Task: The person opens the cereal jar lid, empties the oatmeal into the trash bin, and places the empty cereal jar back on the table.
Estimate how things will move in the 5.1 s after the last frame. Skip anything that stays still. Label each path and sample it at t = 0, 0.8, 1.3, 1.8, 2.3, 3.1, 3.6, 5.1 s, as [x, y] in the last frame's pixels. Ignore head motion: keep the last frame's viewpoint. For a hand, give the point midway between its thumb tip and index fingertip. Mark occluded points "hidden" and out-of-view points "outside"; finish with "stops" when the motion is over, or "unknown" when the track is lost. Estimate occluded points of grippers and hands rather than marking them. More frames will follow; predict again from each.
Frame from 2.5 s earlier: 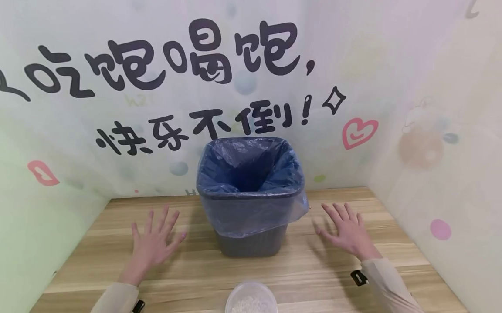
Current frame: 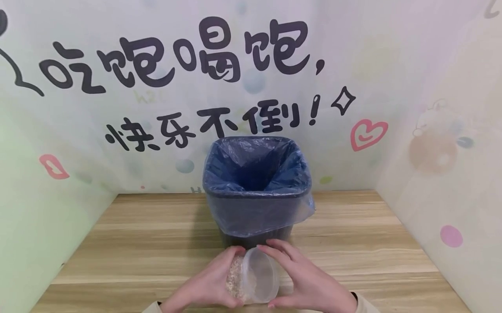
clear plastic cereal jar: [246, 277] [248, 280] [242, 291] [245, 281] [248, 281] [235, 298] [232, 304] [200, 278]
round translucent jar lid: [260, 275] [263, 278] [258, 290] [262, 279] [265, 279] [255, 296] [248, 303] [322, 259]
left hand: [243, 275] [247, 279] [251, 288] [248, 280] [248, 280] [253, 292] [249, 299] [198, 277]
right hand: [262, 275] [255, 283] [251, 311] [263, 266] [258, 266] [246, 310] outside [311, 264]

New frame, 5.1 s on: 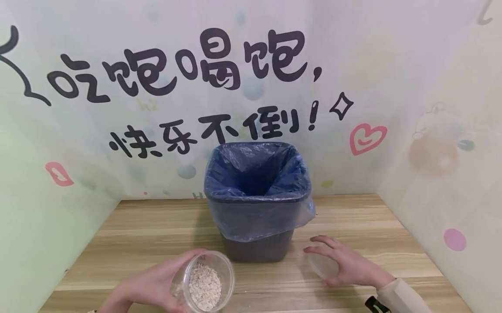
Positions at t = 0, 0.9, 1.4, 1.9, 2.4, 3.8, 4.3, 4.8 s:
clear plastic cereal jar: [202, 282] [198, 284] [198, 285] [197, 287] [198, 285] [164, 190] [172, 167] [179, 147]
round translucent jar lid: [322, 262] [332, 262] [336, 266] stops
left hand: [200, 281] [194, 283] [196, 283] [196, 284] [196, 284] [165, 183] [172, 164] [178, 145]
right hand: [312, 268] [317, 264] [323, 232] [316, 187] [298, 170] [300, 169] [299, 172] [300, 173]

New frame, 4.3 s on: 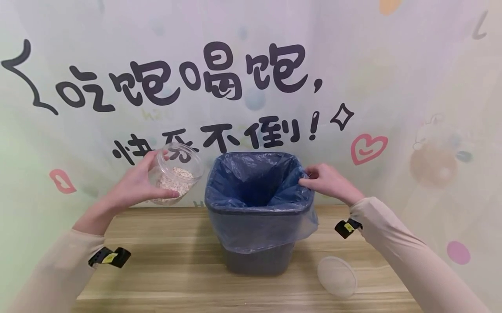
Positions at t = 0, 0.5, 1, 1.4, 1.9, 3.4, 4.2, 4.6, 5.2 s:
clear plastic cereal jar: [174, 175] [181, 155] [201, 152] [211, 154] [218, 157] [223, 162] [224, 163] stops
left hand: [174, 171] [180, 153] [198, 153] [207, 153] [215, 156] [222, 159] stops

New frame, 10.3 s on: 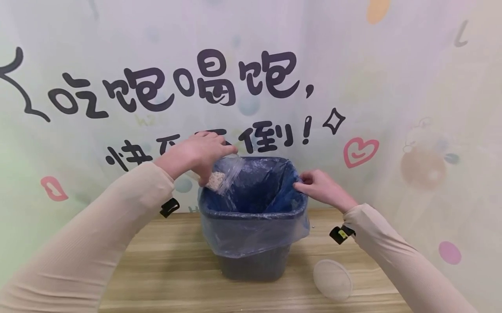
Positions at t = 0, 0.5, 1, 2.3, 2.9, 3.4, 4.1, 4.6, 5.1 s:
clear plastic cereal jar: [222, 170] [223, 171] [226, 172] [228, 174] [230, 174] [232, 174] [238, 167] [243, 163] [239, 163]
left hand: [219, 168] [219, 168] [221, 170] [227, 165] [229, 164] [233, 166] unknown

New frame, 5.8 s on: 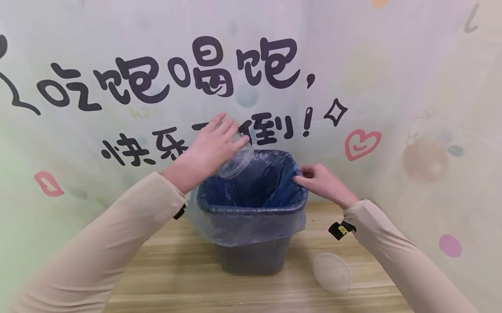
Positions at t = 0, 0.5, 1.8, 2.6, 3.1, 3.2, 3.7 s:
clear plastic cereal jar: [233, 157] [217, 151] [165, 191] [166, 214] [174, 231] [174, 233] [181, 248]
left hand: [230, 147] [213, 149] [159, 193] [161, 217] [169, 231] [171, 233] [175, 249]
right hand: [297, 181] [296, 182] [300, 178] [311, 211] [309, 225] [309, 227] [313, 233]

